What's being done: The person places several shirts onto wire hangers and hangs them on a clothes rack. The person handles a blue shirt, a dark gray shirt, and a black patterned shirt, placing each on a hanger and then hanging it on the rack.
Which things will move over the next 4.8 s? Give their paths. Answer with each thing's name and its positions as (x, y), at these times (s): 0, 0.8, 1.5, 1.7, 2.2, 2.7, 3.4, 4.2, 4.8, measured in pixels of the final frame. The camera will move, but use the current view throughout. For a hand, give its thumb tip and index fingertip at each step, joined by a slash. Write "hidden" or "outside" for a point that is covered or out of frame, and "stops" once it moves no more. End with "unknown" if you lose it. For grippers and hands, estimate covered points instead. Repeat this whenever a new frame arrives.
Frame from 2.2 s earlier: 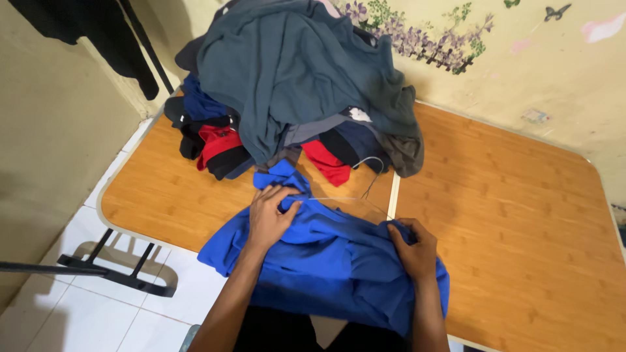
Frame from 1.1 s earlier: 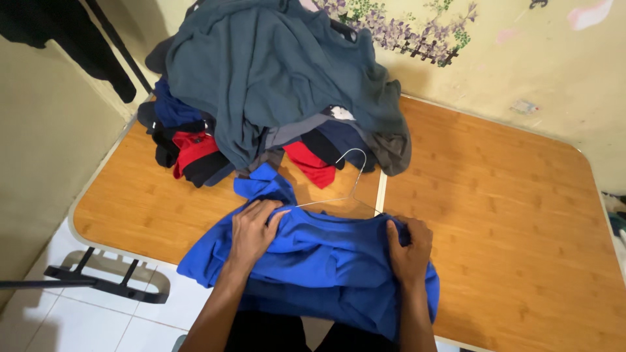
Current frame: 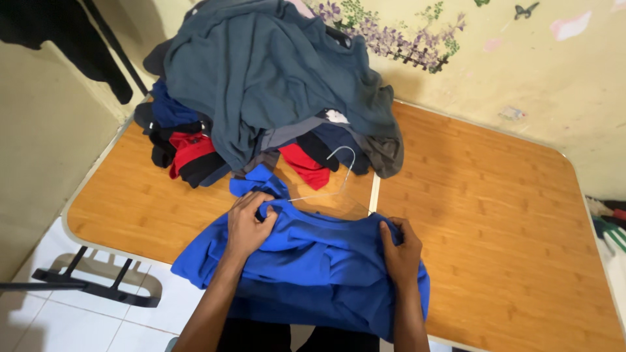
left hand: (272, 207)/(270, 200) (265, 203)/(264, 197) (270, 204)/(267, 200) (270, 205)/(266, 201) (280, 206)/(266, 198) (280, 204)/(267, 201) (278, 201)/(269, 197) (287, 204)/(274, 206) (305, 198)/(297, 199)
right hand: (382, 223)/(386, 222) (383, 223)/(389, 220) (383, 231)/(385, 230) (382, 230)/(383, 230) (385, 228)/(388, 231) (385, 225)/(388, 226) (385, 226)/(390, 227) (380, 225)/(393, 225) (372, 220)/(373, 217)

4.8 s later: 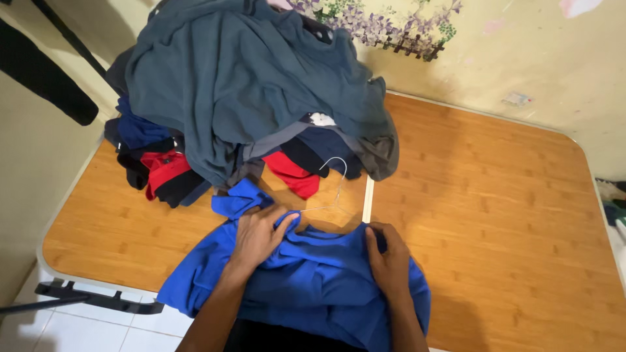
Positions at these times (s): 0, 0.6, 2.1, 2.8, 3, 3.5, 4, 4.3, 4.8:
blue shirt: (308, 279) (307, 278) (305, 275) (308, 274) (311, 277) (312, 282) (314, 282) (313, 284) (321, 279)
wire hanger: (335, 206) (335, 210) (337, 206) (334, 210) (330, 204) (335, 206) (327, 216) (332, 219) (363, 219)
left hand: (296, 214)/(288, 214) (297, 221)/(288, 218) (298, 218)/(296, 210) (297, 220)/(297, 213) (294, 213)/(291, 209) (296, 221)/(293, 210) (302, 222)/(298, 215) (303, 225)/(298, 218) (285, 234)/(286, 217)
right hand: (369, 229)/(370, 226) (368, 232)/(369, 225) (361, 231)/(367, 220) (356, 237)/(365, 222) (350, 245)/(370, 212) (390, 229)/(392, 221) (384, 233)/(394, 214) (383, 238)/(389, 227) (417, 235)/(424, 229)

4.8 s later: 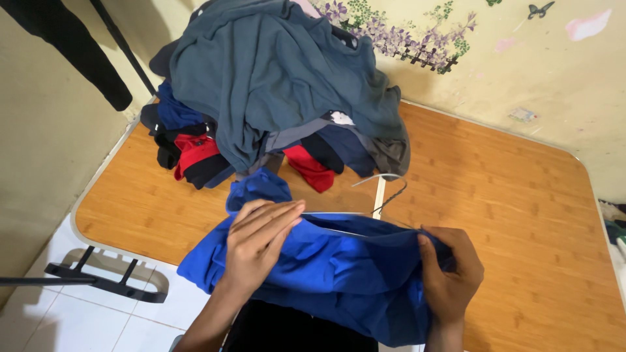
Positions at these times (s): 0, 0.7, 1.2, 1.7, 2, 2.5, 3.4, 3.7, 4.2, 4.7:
blue shirt: (328, 269) (325, 266) (331, 262) (340, 237) (354, 226) (312, 211) (257, 197) (227, 189) (175, 143) (124, 49)
wire hanger: (371, 214) (358, 201) (364, 200) (407, 174) (463, 151) (412, 153) (310, 79) (226, 9) outside outside
left hand: (297, 223)/(300, 206) (268, 206)/(269, 196) (270, 206)/(271, 196) (306, 214)/(242, 172) (296, 227)/(293, 208) (249, 224)/(218, 197) (113, 148)/(118, 151) outside/(5, 83) outside outside
right hand: (421, 235)/(427, 229) (430, 242)/(437, 229) (437, 247)/(439, 243) (477, 239)/(477, 243) (493, 233)/(487, 239) (434, 229)/(429, 228) (366, 150)/(362, 151) (332, 95)/(330, 102) outside unknown

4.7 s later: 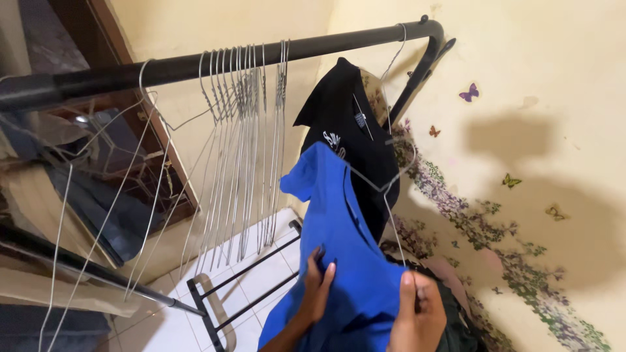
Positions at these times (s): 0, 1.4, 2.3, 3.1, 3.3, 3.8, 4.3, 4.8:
blue shirt: (342, 264) (323, 176) (327, 295) stops
wire hanger: (383, 192) (358, 83) hidden hidden hidden hidden hidden hidden
dark gray-teal shirt: (445, 308) (445, 308) (445, 308) outside outside outside outside outside
left hand: (331, 264)/(317, 248) (347, 242)/(336, 217) (333, 323)/(335, 321) outside/(395, 338) outside/(399, 340) outside/(374, 339) outside outside
right hand: (408, 276)/(404, 278) (365, 176)/(372, 175) (374, 342)/(374, 340) outside outside outside outside outside

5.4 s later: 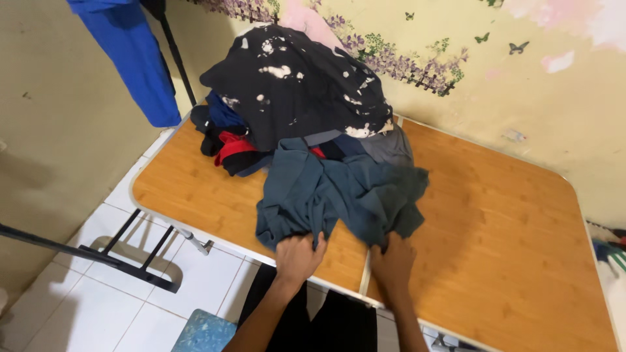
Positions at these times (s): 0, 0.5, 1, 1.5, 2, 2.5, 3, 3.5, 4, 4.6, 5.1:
dark gray-teal shirt: (333, 194) (345, 185) (344, 185) (334, 183) (345, 191) (351, 192) (350, 194) (347, 192) (356, 198) (364, 196) (364, 191)
left hand: (323, 235)/(313, 243) (325, 233)/(316, 236) (326, 233)/(313, 244) (314, 224)/(306, 238) (329, 179)/(327, 162) (324, 171)/(317, 166) (332, 180)/(327, 173) (355, 214)/(347, 207) (317, 234)/(317, 208) (329, 218)/(317, 188) (329, 236)/(333, 219)
right hand: (377, 244)/(386, 243) (377, 243)/(387, 245) (377, 245)/(386, 250) (374, 243)/(383, 251) (393, 246)/(402, 229) (383, 237)/(394, 218) (389, 243)/(390, 236) (358, 245)/(383, 209) (365, 243)/(373, 238) (440, 220)/(437, 216) (366, 231)/(360, 194)

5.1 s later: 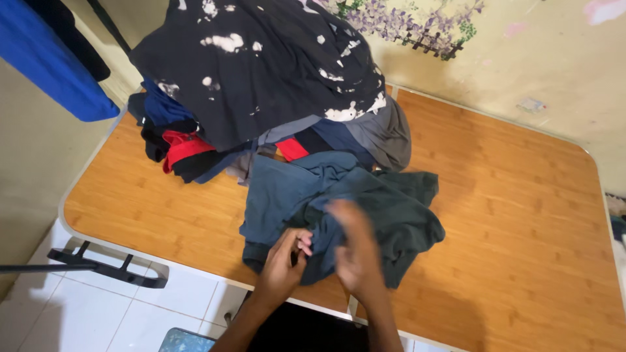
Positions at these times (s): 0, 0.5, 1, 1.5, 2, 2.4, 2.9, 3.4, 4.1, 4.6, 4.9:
dark gray-teal shirt: (337, 213) (335, 211) (347, 219) (341, 220) (350, 214) (356, 215) (360, 252) (404, 256) (385, 237) (368, 262) (389, 181)
left hand: (305, 255)/(308, 236) (287, 258)/(282, 246) (282, 218)/(278, 211) (320, 281)/(309, 245) (360, 281)/(361, 266) (330, 231)/(344, 223) (359, 257)/(370, 239) (372, 200)/(374, 188) (352, 214)/(344, 199) (330, 201)/(324, 180) (275, 95)/(264, 78)
right hand: (346, 251)/(335, 212) (360, 235)/(363, 231) (431, 257)/(439, 262) (390, 266)/(400, 250) (381, 234)/(386, 207) (320, 292)/(357, 267) (411, 283)/(387, 270) (469, 241)/(461, 230) (410, 240)/(438, 214) (484, 235)/(486, 217) (566, 161)/(582, 148)

